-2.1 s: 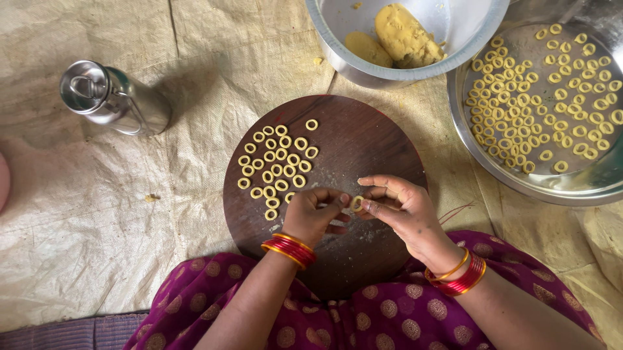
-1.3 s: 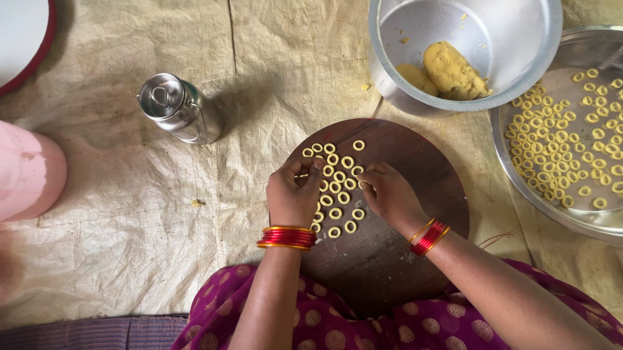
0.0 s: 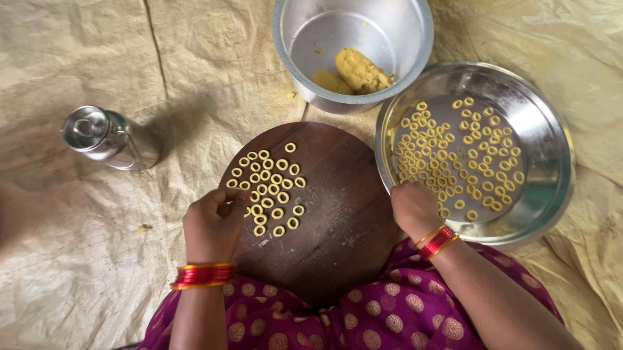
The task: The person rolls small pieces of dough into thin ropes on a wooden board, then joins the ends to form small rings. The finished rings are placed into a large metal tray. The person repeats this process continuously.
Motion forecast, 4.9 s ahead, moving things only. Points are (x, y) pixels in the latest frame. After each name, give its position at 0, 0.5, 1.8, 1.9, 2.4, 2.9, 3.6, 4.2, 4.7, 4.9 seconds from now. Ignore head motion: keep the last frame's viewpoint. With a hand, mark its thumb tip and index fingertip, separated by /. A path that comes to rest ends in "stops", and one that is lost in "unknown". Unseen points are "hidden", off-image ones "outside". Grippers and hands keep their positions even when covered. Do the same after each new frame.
small dough ring: (290, 148) (290, 148) (445, 121) (445, 120) (442, 116) stops
small dough ring: (294, 169) (294, 169) (294, 169) (294, 169) (294, 169) (294, 169) (300, 173) (458, 122) (468, 125) (468, 125)
left hand: (245, 198)/(241, 197) (215, 201)/(196, 190) (350, 228)/(348, 210) (352, 228)/(348, 210) (339, 219)/(333, 203) (273, 196)/(265, 182) (273, 195)/(266, 183) (278, 200)/(270, 186) (280, 199)/(271, 193) (282, 200)/(272, 191)
right hand: (404, 203)/(401, 201) (341, 185)/(341, 173) (445, 120)/(446, 116) (445, 119)/(447, 115) (449, 115)/(447, 104) (317, 165)/(313, 159) (305, 170)/(304, 167) (464, 119)/(465, 113) (479, 113)/(475, 102) (494, 123)/(490, 115)

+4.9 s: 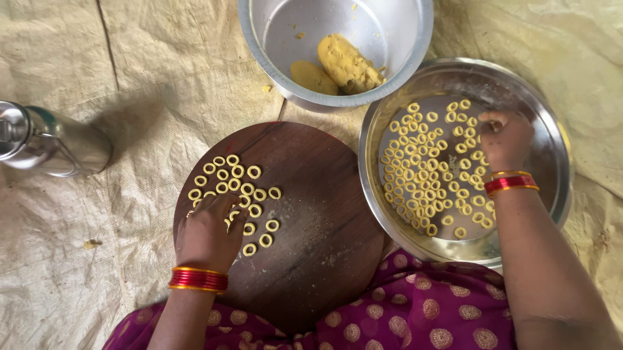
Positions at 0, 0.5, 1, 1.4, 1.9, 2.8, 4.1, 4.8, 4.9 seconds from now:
large steel tray: (465, 163) (465, 151) (500, 159) (544, 147) (360, 150) (230, 113) (284, 110) (231, 94) (231, 99)
small dough ring: (274, 192) (274, 192) (274, 192) (274, 192) hidden hidden (229, 106) hidden hidden
left hand: (246, 213)/(235, 202) (240, 215)/(223, 223) (229, 225)/(228, 215) (319, 238)/(320, 237) (243, 242)/(245, 219) (153, 235)/(150, 231) (177, 241)/(180, 217) (165, 214)/(175, 208) (163, 217)/(171, 209)
right hand: (487, 124)/(483, 115) (540, 197)/(558, 210) (577, 211)/(565, 207) (594, 224)/(584, 217) (523, 171)/(502, 169) (315, 197)/(319, 182) (262, 89)/(256, 76) (259, 292)/(249, 281) (263, 243)/(261, 232)

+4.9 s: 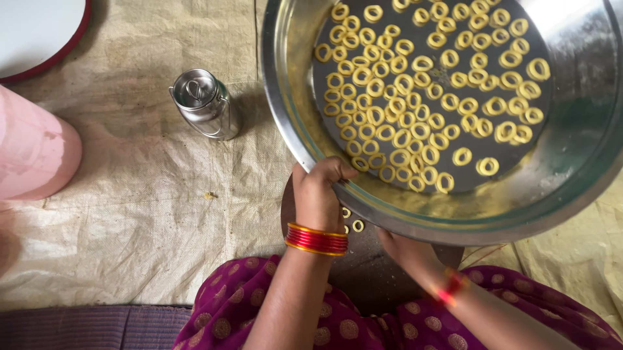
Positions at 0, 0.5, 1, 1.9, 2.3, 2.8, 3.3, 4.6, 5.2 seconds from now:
large steel tray: (445, 83) (444, 91) (433, 76) (445, 87) (426, 78) (415, 77) (416, 73) (389, 72) (388, 70)
small dough ring: hidden hidden (446, 250) (425, 25) hidden hidden hidden hidden hidden
small dough ring: hidden hidden hidden hidden hidden hidden hidden (367, 226) (371, 254)
left hand: (338, 169)/(343, 165) (331, 172)/(328, 159) (330, 175)/(322, 156) (338, 178)/(336, 169) (334, 174)/(328, 166) (328, 169)/(325, 163) (325, 170)/(320, 162) (312, 168)/(313, 164) (310, 170)/(308, 162)
right hand: (371, 224)/(369, 214) (364, 207)/(364, 200) (471, 273)/(457, 243) (424, 24)/(417, 11) (427, 283)/(425, 284) (378, 210)/(378, 199) (404, 300)/(404, 283) (377, 228)/(375, 217) (378, 261)/(378, 250)

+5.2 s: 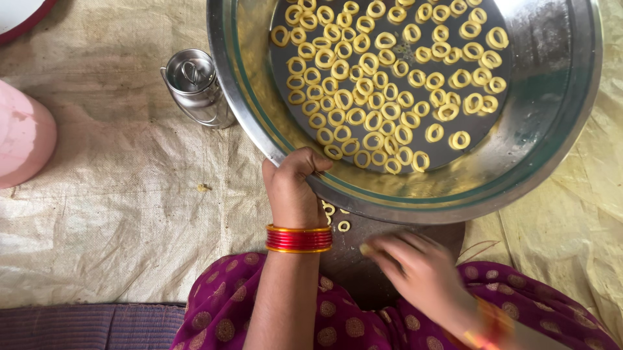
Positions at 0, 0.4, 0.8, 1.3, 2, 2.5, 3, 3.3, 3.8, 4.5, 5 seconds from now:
large steel tray: (401, 61) (404, 70) (412, 75) (378, 56) (401, 69) (438, 74) (494, 65) (487, 67) (490, 63) (484, 54) (475, 53)
small dough ring: (367, 250) (454, 173) hidden hidden hidden hidden hidden hidden hidden hidden hidden
left hand: (311, 161)/(309, 153) (311, 164)/(311, 156) (311, 162)/(308, 157) (300, 162)/(296, 165) (316, 161)/(313, 162) (352, 153)/(358, 139) (342, 193)/(346, 186) (336, 194)/(339, 187) (320, 187)/(318, 183) (318, 180)/(313, 176) (301, 177)/(296, 176)
right hand: (373, 257)/(374, 246) (463, 164)/(462, 154) (513, 151)/(511, 142) (489, 109)/(481, 110) (531, 104)/(494, 89) (494, 166)/(495, 161) (514, 162)/(521, 156) (506, 159)/(513, 155) (511, 153)/(515, 150) (494, 142)/(490, 138) (506, 127)/(510, 119)

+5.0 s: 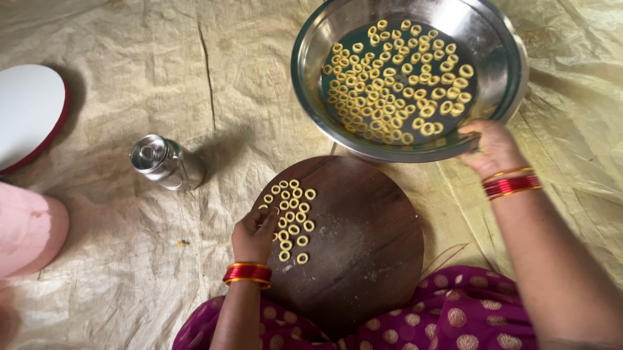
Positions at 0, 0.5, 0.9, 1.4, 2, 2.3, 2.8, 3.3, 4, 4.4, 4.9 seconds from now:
large steel tray: (409, 73) (474, 107) (517, 155) (513, 163) (499, 164) (503, 165) (490, 166) (507, 174) (506, 174) (515, 183) (515, 183)
left hand: (273, 214)/(273, 213) (269, 212)/(269, 213) (273, 215)/(268, 217) (274, 224)/(271, 231) (277, 225)/(275, 234) (360, 214)/(347, 211) (398, 199)/(400, 193) (406, 189)/(404, 190) (381, 290)/(369, 310) (392, 295)/(380, 323) (377, 314)/(367, 329)
right hand: (463, 127)/(466, 118) (537, 179)/(537, 173) (562, 246)/(561, 240) (570, 244)/(570, 237) (548, 243)/(549, 237) (608, 231)/(584, 224) (575, 239)/(566, 230) (614, 243)/(598, 235) (615, 250)/outside (619, 267)/outside (319, 209)/(319, 201)

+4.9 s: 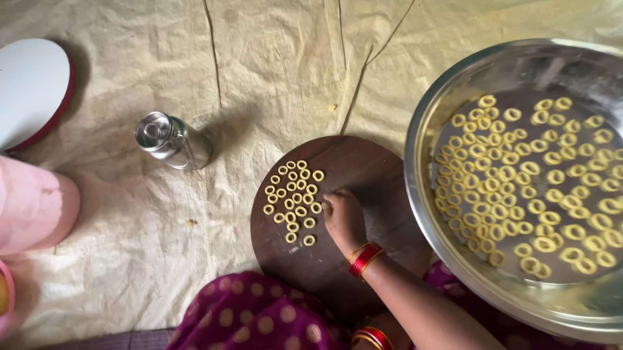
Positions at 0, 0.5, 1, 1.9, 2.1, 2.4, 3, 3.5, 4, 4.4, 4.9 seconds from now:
large steel tray: (545, 185) (545, 185) (545, 185) (549, 176) (555, 177) (548, 180) (560, 180) (553, 187) stops
small dough ring: (316, 207) (310, 202) (483, 89) hidden hidden hidden hidden hidden hidden hidden hidden
small dough ring: (318, 175) (318, 175) (318, 175) (318, 175) (318, 175) (318, 175) (299, 169) (476, 90) (526, 117) (524, 120) (518, 108)
left hand: (380, 307)/(371, 318) (375, 313)/(365, 316) (403, 222)/(392, 213) (421, 213)/(413, 212) (432, 216)/(417, 216) (421, 213)/(424, 205) (426, 211)/(424, 192) (415, 205)/(422, 220) (421, 202)/(429, 220) stops
right hand: (322, 200)/(322, 192) (309, 203)/(309, 204) (489, 85)/(491, 77) (505, 63)/(497, 55) (375, 114)/(366, 101) (313, 173)/(310, 172) (306, 167)/(308, 169) (474, 86)/(481, 76) (530, 113)/(529, 105) (527, 118)/(523, 112) (523, 105)/(519, 100)

